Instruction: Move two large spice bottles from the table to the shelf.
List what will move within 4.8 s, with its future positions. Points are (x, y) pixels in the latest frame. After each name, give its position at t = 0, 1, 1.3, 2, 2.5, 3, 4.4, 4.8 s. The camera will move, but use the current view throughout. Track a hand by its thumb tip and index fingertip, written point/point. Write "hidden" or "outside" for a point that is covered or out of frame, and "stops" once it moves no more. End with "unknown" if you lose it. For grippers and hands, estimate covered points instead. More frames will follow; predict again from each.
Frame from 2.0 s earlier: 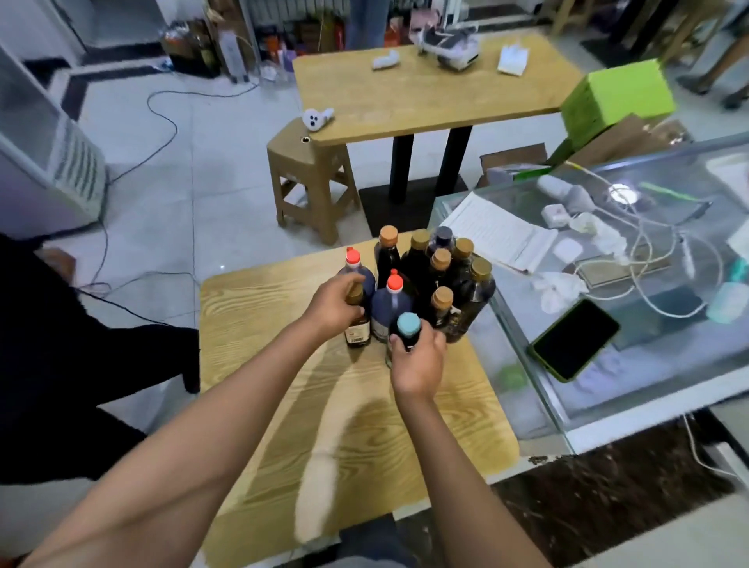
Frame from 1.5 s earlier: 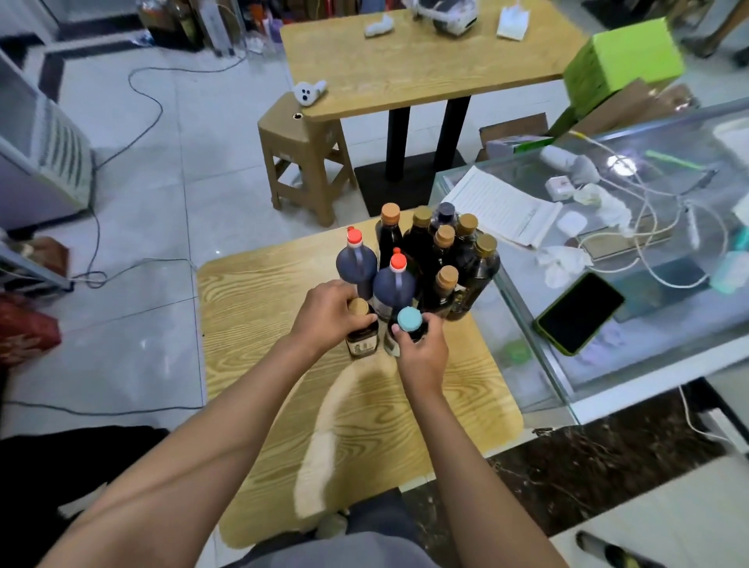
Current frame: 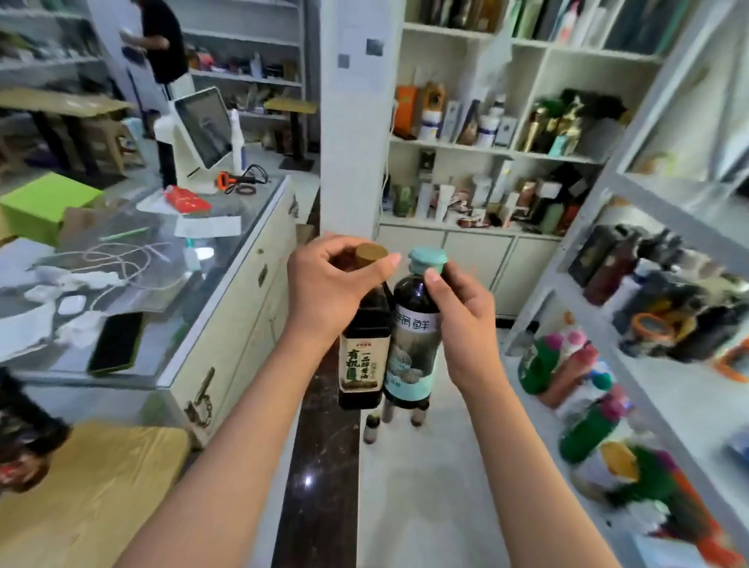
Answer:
soy sauce bottle with cream label: (365, 334) (732, 233) (744, 181) (721, 151) (725, 151) (735, 154) outside outside
dark bottle with teal cap: (414, 333) outside outside outside outside outside outside outside
left hand: (398, 256)/(382, 248) outside outside outside (737, 164)/(730, 141) (723, 190)/(710, 170) outside/(735, 166) (720, 198)/(713, 190)
right hand: (427, 274)/(415, 263) outside outside outside outside (722, 200)/outside outside (742, 214)/outside

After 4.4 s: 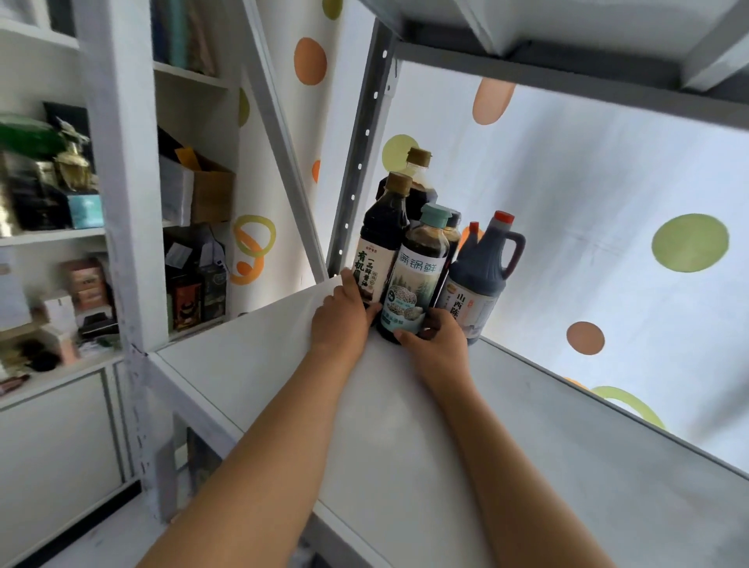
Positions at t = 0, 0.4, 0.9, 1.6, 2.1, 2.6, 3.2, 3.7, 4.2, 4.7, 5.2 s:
left hand: (378, 302)/(344, 268) (353, 346)/(337, 319) outside/(325, 547) unknown
right hand: (401, 337)/(421, 313) (395, 382)/(411, 350) outside/(392, 526) unknown

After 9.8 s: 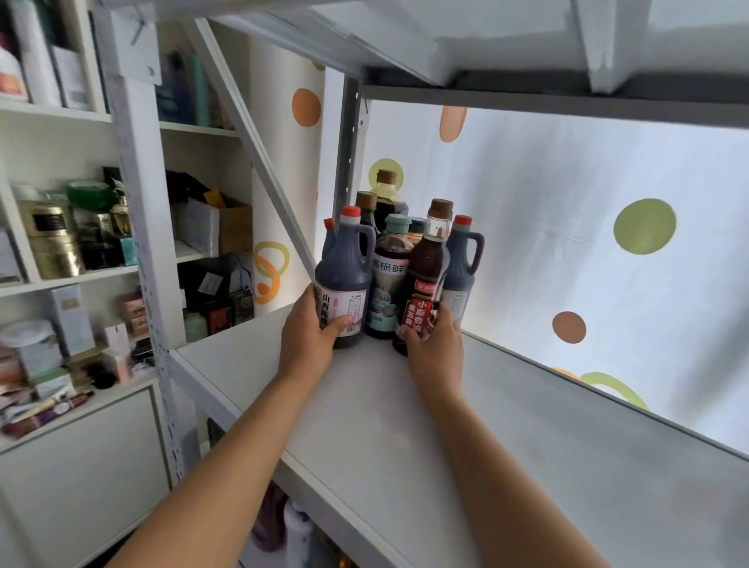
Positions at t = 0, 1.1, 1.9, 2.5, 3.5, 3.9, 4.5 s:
vinegar jug with red cap: (343, 281) (325, 273) (368, 414) stops
left hand: (350, 315)/(324, 283) (325, 317)/(280, 296) outside unknown
right hand: (404, 327)/(430, 303) (414, 361)/(425, 340) outside unknown

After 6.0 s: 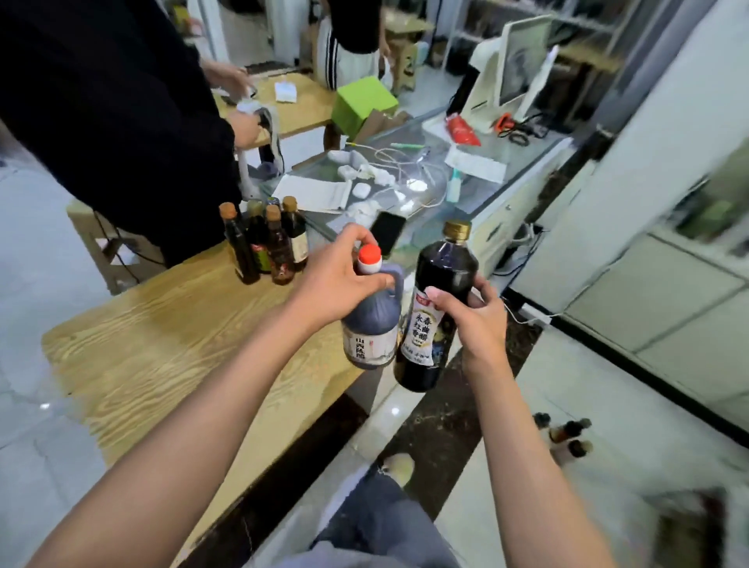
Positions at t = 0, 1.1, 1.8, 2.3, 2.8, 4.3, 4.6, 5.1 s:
vinegar jug with red cap: (372, 312) outside outside outside outside outside outside outside
large dark vinegar bottle with gold cap: (434, 309) outside outside hidden hidden hidden hidden hidden
left hand: (393, 281)/(377, 250) outside unknown
right hand: (428, 294)/(454, 277) outside unknown

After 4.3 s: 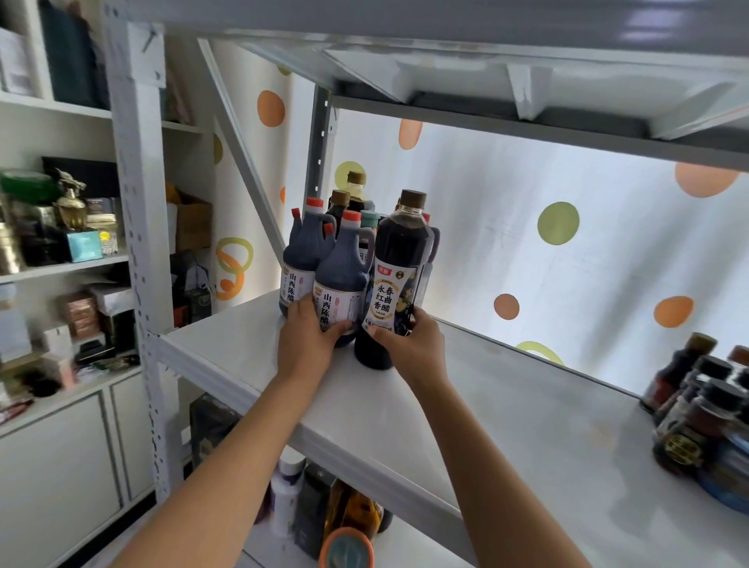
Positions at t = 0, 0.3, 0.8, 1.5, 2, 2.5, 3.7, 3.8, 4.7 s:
vinegar jug with red cap: (342, 281) (340, 278) (339, 277) (405, 344) hidden hidden hidden hidden hidden
left hand: (350, 321)/(316, 294) (347, 319)/(313, 291) (351, 331)/(327, 322) outside/(318, 512) unknown
right hand: (367, 329)/(388, 308) (368, 325)/(387, 305) (383, 368)/(406, 347) outside/(382, 518) unknown

